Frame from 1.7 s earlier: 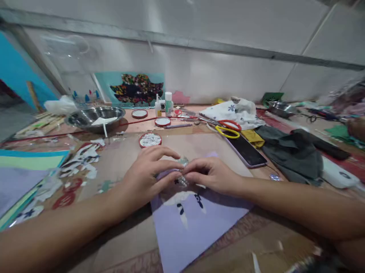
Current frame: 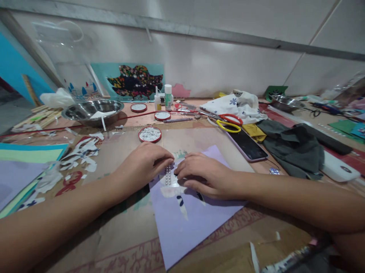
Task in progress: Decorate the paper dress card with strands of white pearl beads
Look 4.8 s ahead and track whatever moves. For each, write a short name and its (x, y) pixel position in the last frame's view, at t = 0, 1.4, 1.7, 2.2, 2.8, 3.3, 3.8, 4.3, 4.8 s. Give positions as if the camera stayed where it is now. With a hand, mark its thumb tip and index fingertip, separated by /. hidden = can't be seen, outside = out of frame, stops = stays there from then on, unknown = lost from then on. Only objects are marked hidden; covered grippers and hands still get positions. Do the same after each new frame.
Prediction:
scissors with red and yellow handles: (223, 121) (222, 127) (218, 147) (213, 153) (210, 155) (213, 150) (205, 133) stops
strip of white pearl beads on clear backing: (170, 176) (166, 167) (167, 167) (166, 168) (166, 169) (166, 169) (167, 167) (168, 164) (168, 167)
left hand: (172, 160)/(174, 164) (167, 150)/(167, 153) (166, 150)/(167, 153) (167, 151)/(167, 155) (168, 152)/(167, 155) (167, 152)/(166, 155) (169, 152)/(168, 154) (181, 163)/(181, 159) (184, 167)/(183, 163)
right hand: (183, 185)/(179, 185) (208, 136)/(206, 119) (212, 154)/(207, 150) (212, 156)/(203, 155) (208, 161)/(202, 161) (210, 157)/(204, 153) (208, 138)/(198, 121) (187, 164)/(186, 163) (184, 169)/(183, 169)

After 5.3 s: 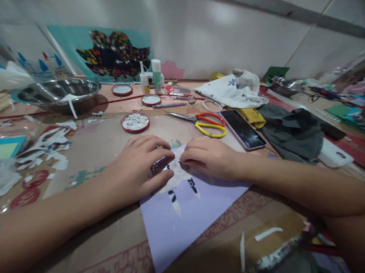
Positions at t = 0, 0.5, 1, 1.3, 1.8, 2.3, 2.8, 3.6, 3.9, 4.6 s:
strip of white pearl beads on clear backing: (158, 165) (157, 168) (156, 169) (156, 169) (156, 168) (158, 164) (158, 163) (161, 163) (161, 161) (176, 180)
left hand: (172, 171)/(174, 160) (172, 172)/(174, 160) (172, 171)/(174, 159) (172, 171)/(174, 160) (172, 171)/(175, 160) (170, 171)/(175, 160) (155, 150)/(169, 140) (151, 159)/(161, 152) (153, 148)/(157, 148) (161, 162)/(172, 159)
right hand: (184, 161)/(183, 165) (183, 158)/(183, 165) (188, 159)/(183, 161) (186, 164)/(185, 168) (187, 163)/(186, 167) (185, 162)/(180, 163) (187, 165)/(184, 166) (185, 162)/(183, 164) (186, 160)/(184, 163) (175, 176)/(179, 163)

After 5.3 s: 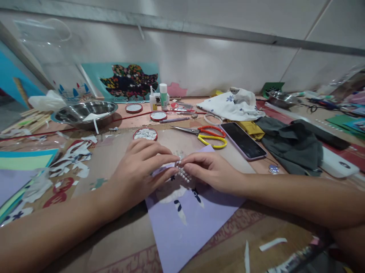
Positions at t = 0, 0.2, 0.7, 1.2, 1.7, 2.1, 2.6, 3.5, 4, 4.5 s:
scissors with red and yellow handles: (204, 134) (204, 134) (204, 134) (204, 134) (204, 134) (204, 134) (202, 134) (213, 133) (211, 152) (209, 154)
strip of white pearl beads on clear backing: (183, 174) (180, 176) (177, 179) (169, 181) (167, 179) (164, 172) stops
left hand: (176, 168)/(178, 161) (176, 167)/(178, 162) (176, 167)/(177, 167) (170, 163)/(166, 165) (167, 160)/(167, 163) (165, 156)/(165, 160) (162, 154)/(163, 156) stops
right hand: (183, 167)/(178, 171) (184, 168)/(174, 172) (180, 174)/(171, 176) (185, 178)/(183, 180) (182, 192)/(178, 190) (186, 181)/(180, 177) (206, 138)/(198, 128) (206, 138)/(192, 123) (209, 158)/(195, 148) (204, 161)/(195, 153)

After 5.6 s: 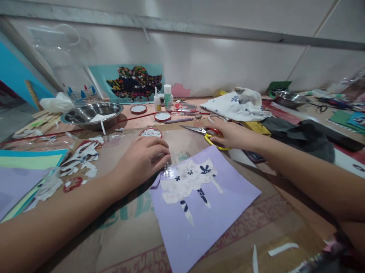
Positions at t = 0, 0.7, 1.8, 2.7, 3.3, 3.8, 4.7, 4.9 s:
left hand: (170, 156)/(168, 157) (172, 157)/(170, 159) (177, 162)/(176, 159) (180, 185)/(178, 169) (180, 186)/(179, 168) (178, 171)/(178, 170) (185, 168)/(184, 176) (187, 174)/(186, 179)
right hand: (210, 138)/(198, 125) (191, 151)/(184, 149) (181, 164)/(180, 165) (185, 172)/(184, 174) (188, 173)/(186, 176) (188, 158)/(185, 160) (187, 151)/(183, 153) (187, 152)/(183, 154)

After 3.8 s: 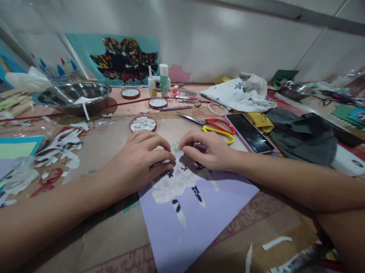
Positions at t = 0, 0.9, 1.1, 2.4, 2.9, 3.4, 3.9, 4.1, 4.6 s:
left hand: (173, 163)/(173, 162) (181, 161)/(179, 168) (182, 167)/(182, 171) (183, 166)/(181, 173) (184, 166)/(179, 170) (180, 163)/(179, 167) (183, 170)/(179, 173) (181, 170)/(178, 170) (182, 169)/(180, 169)
right hand: (185, 150)/(181, 152) (184, 142)/(179, 144) (184, 143)/(179, 145) (183, 144)/(177, 146) (183, 146)/(176, 148) stops

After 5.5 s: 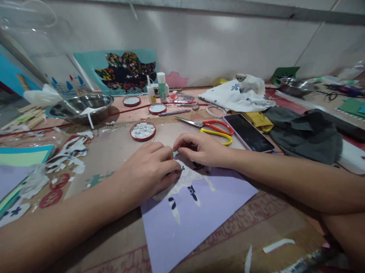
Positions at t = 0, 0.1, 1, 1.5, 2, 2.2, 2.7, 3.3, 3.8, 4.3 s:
strip of white pearl beads on clear backing: hidden hidden (158, 166) (175, 165) (176, 156) (176, 159) (177, 159) (172, 158) (161, 159) (160, 158)
left hand: (179, 170)/(178, 172) (179, 172)/(178, 174) (156, 149)/(156, 152) (165, 141)/(169, 137) (165, 140)/(162, 135) (169, 144)/(166, 146) (168, 145)/(168, 145) (165, 141)/(169, 143) (161, 148)/(162, 150) (161, 142)/(163, 145)
right hand: (180, 150)/(175, 153) (180, 151)/(174, 153) (181, 147)/(176, 149) (176, 155)/(174, 156) (176, 151)/(175, 151) (174, 155)/(173, 157) (174, 151)/(177, 151) (174, 152)/(167, 147) (177, 158)/(173, 158) (173, 168)/(169, 165)

